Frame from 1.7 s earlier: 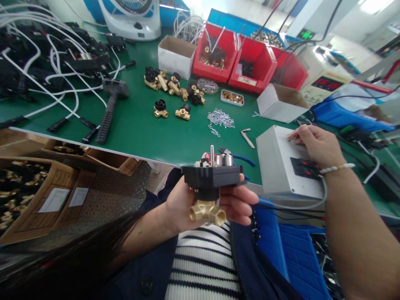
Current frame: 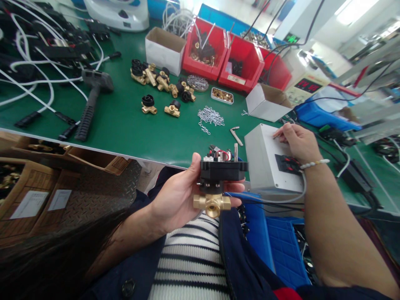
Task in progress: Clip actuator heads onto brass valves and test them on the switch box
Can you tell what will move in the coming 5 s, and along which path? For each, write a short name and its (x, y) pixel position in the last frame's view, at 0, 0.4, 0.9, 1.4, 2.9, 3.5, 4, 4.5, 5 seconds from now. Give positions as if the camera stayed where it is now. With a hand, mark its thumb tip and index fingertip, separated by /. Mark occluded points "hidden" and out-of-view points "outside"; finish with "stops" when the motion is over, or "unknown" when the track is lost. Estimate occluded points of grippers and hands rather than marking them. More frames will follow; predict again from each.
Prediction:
black actuator with brass valve attached: (217, 179) (218, 179) (219, 177) (219, 178) (230, 190) (193, 172) (187, 153) (184, 142) (184, 141)
white test lead with black connector: (291, 201) (291, 201) (291, 201) (291, 201) (286, 201) (285, 206) (282, 210) (293, 214) (325, 220)
left hand: (197, 153)/(238, 172) (198, 153)/(234, 169) (222, 166)/(212, 155) (223, 166)/(216, 159) (223, 159)/(234, 183) (182, 137)/(213, 146) unknown
right hand: (282, 121)/(275, 138) (282, 120)/(275, 138) (284, 118)/(276, 137) (269, 133)/(272, 135) (207, 196)/(203, 190) (205, 194)/(201, 191) (198, 202)/(197, 194) (202, 211)/(203, 204) (224, 205)/(221, 200)

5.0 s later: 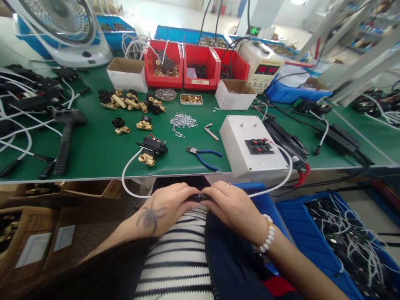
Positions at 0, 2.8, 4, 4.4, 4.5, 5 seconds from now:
white test lead with black connector: (275, 188) hidden hidden hidden hidden (215, 188)
right hand: (202, 200)/(202, 196) (289, 237)/(290, 239) unknown

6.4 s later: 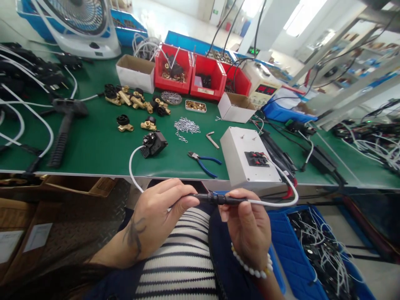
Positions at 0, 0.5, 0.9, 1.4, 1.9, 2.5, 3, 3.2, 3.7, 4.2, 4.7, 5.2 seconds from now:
black actuator head with white cable: (154, 144) (154, 144) (154, 144) (168, 156) (182, 181) (196, 196) (197, 199) (197, 201) (197, 203) (185, 187) (172, 163) (172, 163)
brass valve with black collar: (124, 123) (124, 123) (124, 123) (124, 123) (124, 123) (124, 123) (124, 123) (124, 123) (124, 123) (124, 123) (127, 124) (179, 179)
white test lead with black connector: (281, 205) (281, 202) (252, 189) stops
left hand: (198, 195)/(196, 198) (200, 198)/(193, 198) (171, 160)/(167, 155) (169, 160)/(165, 147) (175, 185)/(186, 185) (175, 207)/(179, 186) (178, 208)/(178, 204) (178, 208)/(177, 206) (177, 207)/(177, 210) (174, 169)/(174, 172) (131, 129)/(133, 119) (191, 187)/(182, 165)
right hand: (243, 201)/(232, 194) (237, 199)/(229, 194) (208, 216)/(205, 227) (253, 134)/(251, 129) (243, 134)/(242, 133) (190, 218)/(210, 174) (189, 224)/(211, 177) (188, 225)/(211, 178) (190, 222)/(207, 185) (173, 200)/(184, 169) (180, 171)/(185, 155) (184, 196)/(183, 168)

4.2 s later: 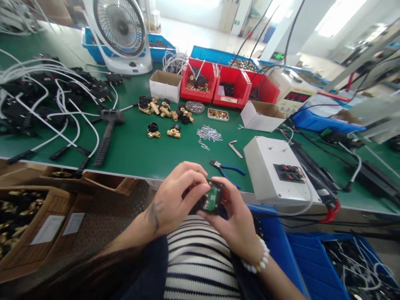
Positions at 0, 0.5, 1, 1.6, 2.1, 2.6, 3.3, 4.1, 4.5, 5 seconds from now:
black actuator head with white cable: (209, 197) (195, 171) (195, 171) (195, 171) (198, 168) (199, 171) (208, 181) (212, 175) (230, 189) (196, 166)
brass valve with black collar: (153, 130) (156, 132) (209, 190) (223, 210) (230, 210) (216, 208) (213, 214) (218, 199) (233, 221) (201, 178)
left hand: (203, 179)/(202, 182) (159, 137)/(161, 128) (222, 201)/(213, 177) (227, 223)/(217, 184) (202, 176)/(198, 160) (189, 153)/(206, 164) (206, 186)/(211, 150) (218, 209)/(208, 165) (236, 232)/(227, 178) (205, 185)/(193, 159)
right hand: (199, 210)/(211, 179) (202, 180)/(207, 164) (215, 209)/(211, 179) (225, 222)/(221, 193) (234, 220)/(223, 196) (231, 219)/(212, 197) (224, 219)/(210, 197) (244, 193)/(225, 181) (271, 174)/(237, 173) (273, 134)/(277, 132)

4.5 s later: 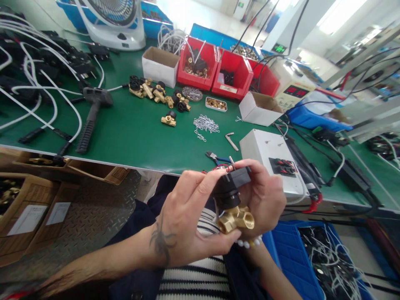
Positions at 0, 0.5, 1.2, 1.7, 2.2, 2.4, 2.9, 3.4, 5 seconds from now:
black actuator head with white cable: (229, 181) (192, 156) (195, 157) (193, 157) (193, 157) (193, 157) (200, 168) (210, 174) (195, 158)
brass valve with black collar: (234, 215) (198, 169) (199, 171) (197, 171) (197, 172) (197, 172) (206, 192) (215, 203) (198, 174)
blue-handled pliers: (219, 159) (219, 159) (219, 159) (219, 159) (219, 159) (219, 159) (219, 159) (219, 159) (325, 123)
small metal spring clip: hidden hidden hidden (206, 124) (213, 121) (214, 118) (215, 173) (213, 182) (197, 165)
left hand: (232, 224)/(226, 169) (200, 176)/(189, 149) (199, 177)/(194, 151) (199, 177)/(193, 151) (198, 177)/(193, 151) (197, 178)/(192, 150) (207, 198)/(198, 156) (213, 208)/(208, 162) (200, 179)/(196, 149)
right hand: (274, 166)/(237, 165) (272, 126)/(276, 125) (226, 117)/(225, 115) (206, 125)/(205, 124) (214, 124)/(212, 124) (215, 122)/(213, 123) (222, 164)/(221, 163) (221, 178)/(219, 179) (270, 145)/(277, 137)

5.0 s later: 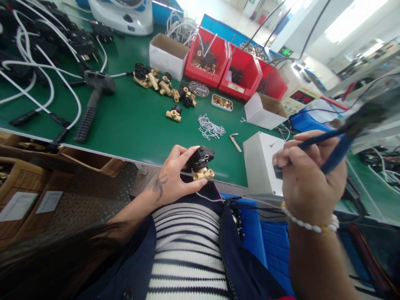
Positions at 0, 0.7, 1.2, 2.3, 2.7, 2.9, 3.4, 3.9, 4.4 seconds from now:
blue-handled pliers: (344, 133) (288, 150) (344, 154) (311, 141) (284, 153) (232, 163) (277, 155) (213, 178) (275, 156)
left hand: (205, 179)/(202, 148) (204, 180)/(204, 148) (205, 181)/(205, 149) (205, 181)/(206, 149) (206, 181)/(207, 150) (206, 181)/(207, 149) (206, 181)/(207, 150) (207, 182)/(202, 166) (208, 182)/(201, 169)
right hand: (283, 151)/(291, 143) (257, 154)/(260, 148) (276, 152)/(278, 142) (266, 153)/(264, 147) (256, 158)/(254, 154) (241, 168)/(235, 164) (260, 155)/(259, 150) (210, 184)/(205, 160) (245, 159)/(244, 152)

